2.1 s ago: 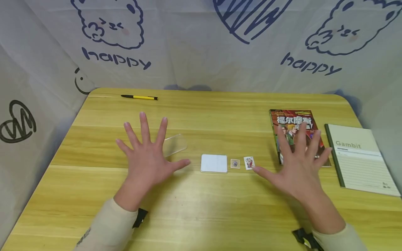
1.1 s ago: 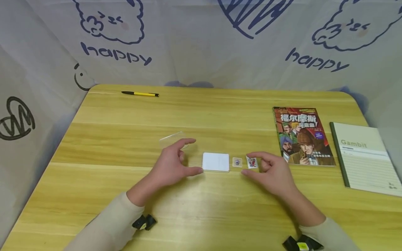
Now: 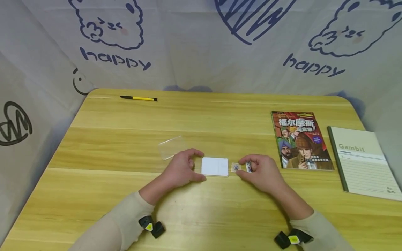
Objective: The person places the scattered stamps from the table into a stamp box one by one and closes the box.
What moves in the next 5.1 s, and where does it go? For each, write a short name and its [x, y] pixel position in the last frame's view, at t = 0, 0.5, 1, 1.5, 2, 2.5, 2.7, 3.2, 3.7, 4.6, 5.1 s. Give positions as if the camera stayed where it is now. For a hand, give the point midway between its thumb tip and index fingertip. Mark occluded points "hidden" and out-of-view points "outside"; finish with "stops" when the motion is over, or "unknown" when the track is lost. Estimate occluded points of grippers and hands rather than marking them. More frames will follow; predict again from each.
small beige postage stamp: [236, 167] [235, 169] [235, 171] [235, 171] [235, 169] [222, 167] [220, 167] [224, 168] stops
right hand: [235, 166] [235, 167] [234, 168] [234, 170] [234, 169] [221, 166] [219, 166] [223, 167] [223, 165] [222, 166] [232, 160]

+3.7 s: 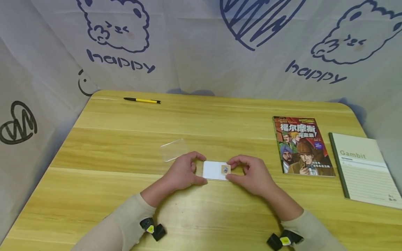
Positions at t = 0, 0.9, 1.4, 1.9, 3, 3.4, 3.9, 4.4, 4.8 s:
white postage stamp with red figure: hidden hidden hidden [254, 169] [250, 171] [248, 170] [238, 170] [224, 169] [216, 168]
right hand: [225, 168] [224, 169] [233, 163] [249, 166] [246, 169] [244, 170] [235, 170] [221, 169] [215, 168]

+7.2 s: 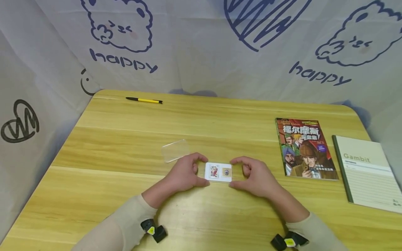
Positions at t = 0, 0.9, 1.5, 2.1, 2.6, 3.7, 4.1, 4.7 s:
clear plastic box lid: [175, 151] [175, 151] [176, 150] [177, 150] [186, 151] [216, 164] [218, 167] [218, 170]
left hand: [207, 170] [186, 159] [168, 153] [169, 154] [177, 153] [204, 163] [206, 166] [207, 168]

